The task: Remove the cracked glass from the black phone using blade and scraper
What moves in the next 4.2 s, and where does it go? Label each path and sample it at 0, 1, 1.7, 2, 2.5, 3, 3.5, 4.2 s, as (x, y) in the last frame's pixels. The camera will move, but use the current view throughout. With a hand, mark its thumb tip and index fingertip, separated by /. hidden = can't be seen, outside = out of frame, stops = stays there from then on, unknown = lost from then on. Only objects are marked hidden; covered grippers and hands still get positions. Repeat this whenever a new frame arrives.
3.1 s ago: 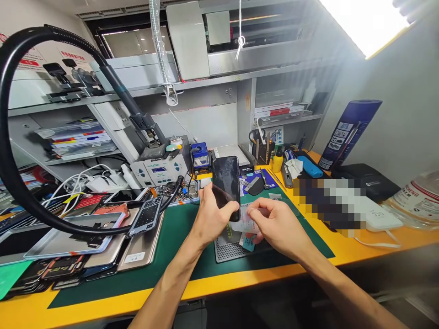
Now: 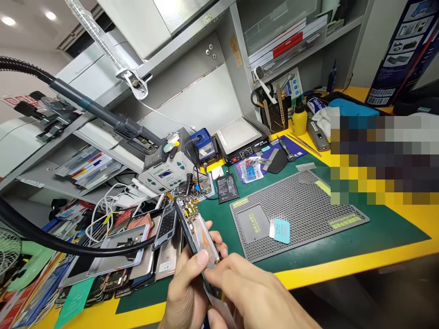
black phone with cracked glass: (201, 251) (219, 232) (218, 227) (218, 231) (224, 234) (231, 234) stops
clear plastic pry card: (223, 304) (258, 273) (262, 263) (263, 255) (270, 261) (271, 271) (262, 262) (261, 262)
left hand: (203, 248)/(208, 227) (200, 219)/(226, 210) (193, 211)/(230, 207) (193, 212)/(229, 208) (199, 210)/(233, 211) (208, 209)/(237, 208) (202, 210)/(229, 205) (204, 210)/(238, 211)
right hand: (220, 312)/(199, 295) (244, 258)/(239, 253) (236, 248)/(263, 278) (237, 245)/(265, 273) (247, 257)/(267, 271) (251, 262)/(270, 279) (236, 254)/(262, 271) (234, 248)/(262, 267)

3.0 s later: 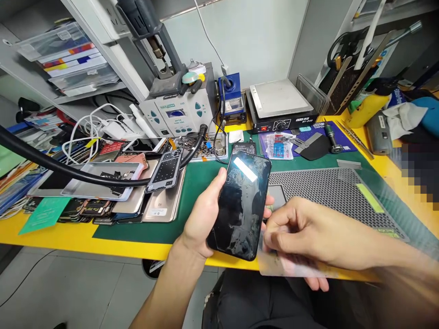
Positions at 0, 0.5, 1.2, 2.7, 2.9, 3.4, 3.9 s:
clear plastic pry card: (292, 259) (293, 250) (293, 250) (294, 243) (293, 245) (290, 245) (299, 247)
left hand: (228, 171)/(263, 181) (222, 170)/(252, 175) (225, 170)/(268, 185) (229, 168)/(264, 172) (230, 168)/(263, 172) (228, 172)/(258, 173) (232, 175)/(261, 175)
right hand: (266, 242)/(287, 265) (261, 232)/(283, 257) (261, 225)/(284, 253) (268, 212)/(281, 240) (267, 214)/(279, 244) (268, 216)/(279, 245) (272, 218)/(279, 248)

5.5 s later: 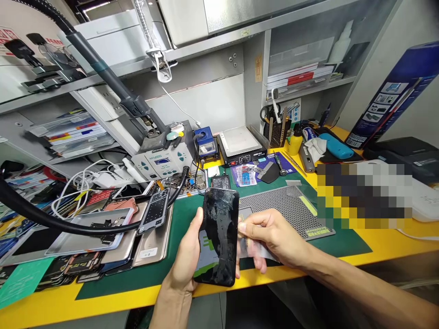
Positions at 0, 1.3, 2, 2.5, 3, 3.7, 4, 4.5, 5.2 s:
black phone with cracked glass: (218, 237) (215, 244) (215, 247) (215, 248) (215, 249) (214, 252) (214, 254) (214, 255) (212, 258)
left hand: (205, 210)/(234, 212) (207, 213)/(241, 246) (206, 217)/(243, 244) (206, 217)/(244, 243) (206, 218)/(243, 244) (203, 219)/(240, 258) (203, 221)/(237, 264) (202, 222)/(243, 250) (203, 221)/(243, 255)
right hand: (237, 224)/(250, 246) (240, 223)/(248, 244) (239, 223)/(242, 243) (240, 222)/(246, 244) (240, 220)/(248, 242) (241, 220)/(251, 242) (241, 220)/(252, 243) (241, 219)/(249, 238) (240, 220)/(248, 237)

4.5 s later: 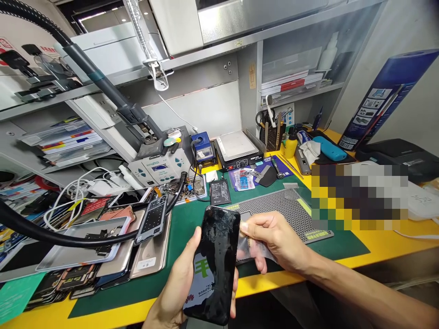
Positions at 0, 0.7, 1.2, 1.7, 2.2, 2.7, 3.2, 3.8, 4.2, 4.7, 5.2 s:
black phone with cracked glass: (215, 263) (213, 266) (213, 266) (211, 265) (212, 267) (209, 267) (208, 269) (206, 270) (204, 268) (206, 273) (203, 273)
left hand: (202, 229)/(244, 256) (202, 227)/(244, 262) (202, 229)/(244, 258) (201, 228)/(242, 262) (200, 229)/(241, 263) (200, 228)/(240, 268) (200, 229)/(239, 271) (198, 230)/(238, 272) (197, 229)/(235, 274) (197, 234)/(237, 274) (199, 232)/(232, 279)

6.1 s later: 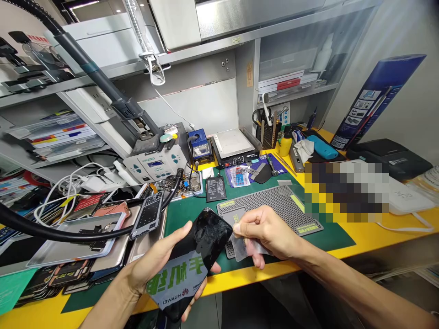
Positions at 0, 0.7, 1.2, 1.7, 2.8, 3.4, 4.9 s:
left hand: (194, 226)/(222, 262) (194, 226)/(217, 275) (193, 222)/(214, 276) (193, 220)/(218, 275) (199, 221)/(220, 282) (200, 221)/(217, 284) (202, 219)/(212, 284)

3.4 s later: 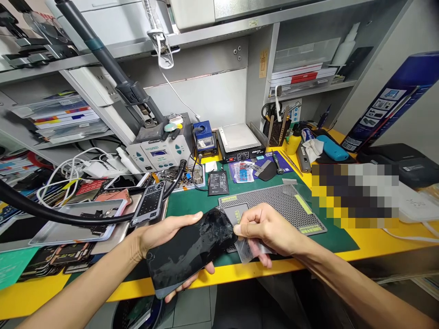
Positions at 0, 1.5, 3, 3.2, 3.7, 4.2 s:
black phone with cracked glass: (193, 250) (194, 251) (216, 267) (222, 266) (220, 288) (216, 280)
clear plastic pry card: (251, 246) (253, 248) (292, 223) (310, 250) (347, 263) hidden
left hand: (201, 214)/(216, 277) (204, 213)/(210, 277) (224, 224)/(252, 289) (230, 224)/(262, 292) (228, 227)/(263, 317) (229, 220)/(259, 307)
right hand: (233, 230)/(249, 241) (234, 232)/(250, 242) (277, 200)/(264, 188) (288, 261)/(258, 216) (290, 269)/(253, 250) (289, 259)/(284, 268)

